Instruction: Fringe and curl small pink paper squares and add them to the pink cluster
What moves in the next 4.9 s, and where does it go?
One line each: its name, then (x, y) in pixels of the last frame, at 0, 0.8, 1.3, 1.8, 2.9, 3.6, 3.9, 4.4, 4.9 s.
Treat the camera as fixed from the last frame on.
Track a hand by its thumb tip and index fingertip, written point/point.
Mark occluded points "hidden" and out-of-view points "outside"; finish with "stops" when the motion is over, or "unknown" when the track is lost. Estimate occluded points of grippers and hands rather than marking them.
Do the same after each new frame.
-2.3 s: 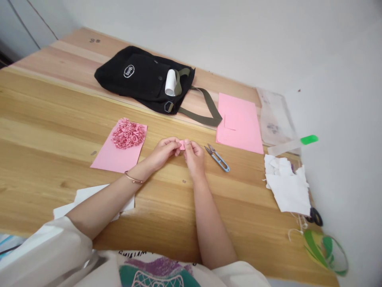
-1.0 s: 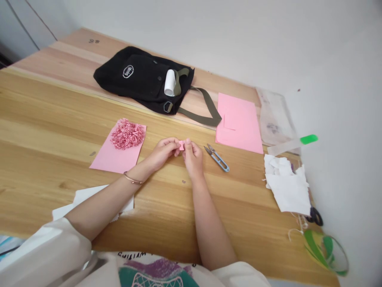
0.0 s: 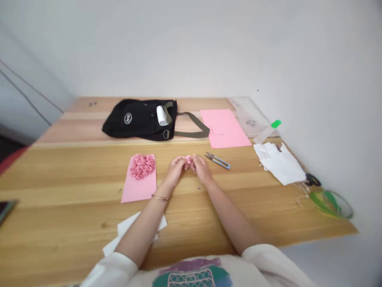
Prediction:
left hand: (188, 160)/(187, 165) (185, 156)/(183, 158) (189, 158)/(187, 160) (188, 157)/(186, 160) (189, 158)/(188, 156) stops
right hand: (193, 153)/(190, 163) (186, 160)/(187, 164) stops

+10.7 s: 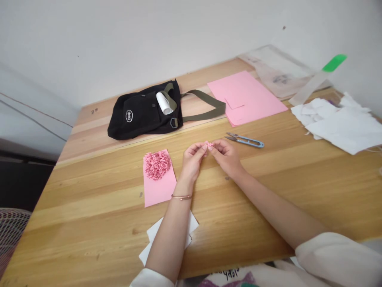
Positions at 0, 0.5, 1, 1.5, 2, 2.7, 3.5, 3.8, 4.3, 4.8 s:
small folded pink paper piece: (208, 144) (209, 144) (209, 144) (208, 144) (208, 144) (208, 146) (208, 145) (208, 147) (210, 146) (208, 132)
left hand: (209, 146)/(206, 147) (209, 147)/(209, 146) (209, 146)/(209, 146) (208, 145)/(208, 146) (209, 146)/(207, 146) (209, 147)/(204, 147) (209, 148)/(204, 147) (209, 148)/(204, 147) (213, 150)/(209, 146) (207, 128)/(210, 133)
right hand: (208, 147)/(209, 148) (209, 145)/(211, 148) (209, 146)/(211, 148) (208, 146)/(209, 148) (208, 147)/(210, 148) (208, 147)/(209, 146) (208, 148)/(208, 147) (208, 149)/(206, 147) (209, 148)/(209, 147) (211, 138)/(211, 138)

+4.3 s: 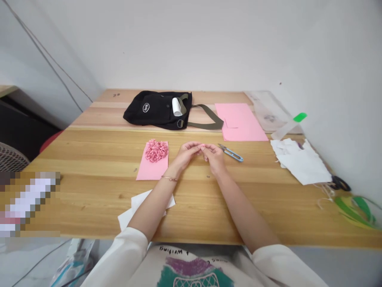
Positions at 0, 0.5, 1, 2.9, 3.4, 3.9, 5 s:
small folded pink paper piece: (202, 146) (204, 133) (195, 158) (194, 158) (196, 157) (200, 151) (201, 152)
small stack of white paper sheets: (137, 205) (137, 205) (137, 205) (148, 213) (157, 212) stops
left hand: (204, 148)/(202, 146) (204, 130)/(205, 134) (188, 55)/(202, 58) (137, 229)/(131, 237) (182, 166)/(179, 170) (197, 151)/(199, 151) (199, 153)/(201, 152)
right hand: (201, 146)/(202, 147) (204, 137)/(205, 138) (194, 159)/(195, 160) (194, 160)/(195, 161) (195, 158)/(195, 158) (200, 152)/(202, 153) (200, 152)/(202, 153)

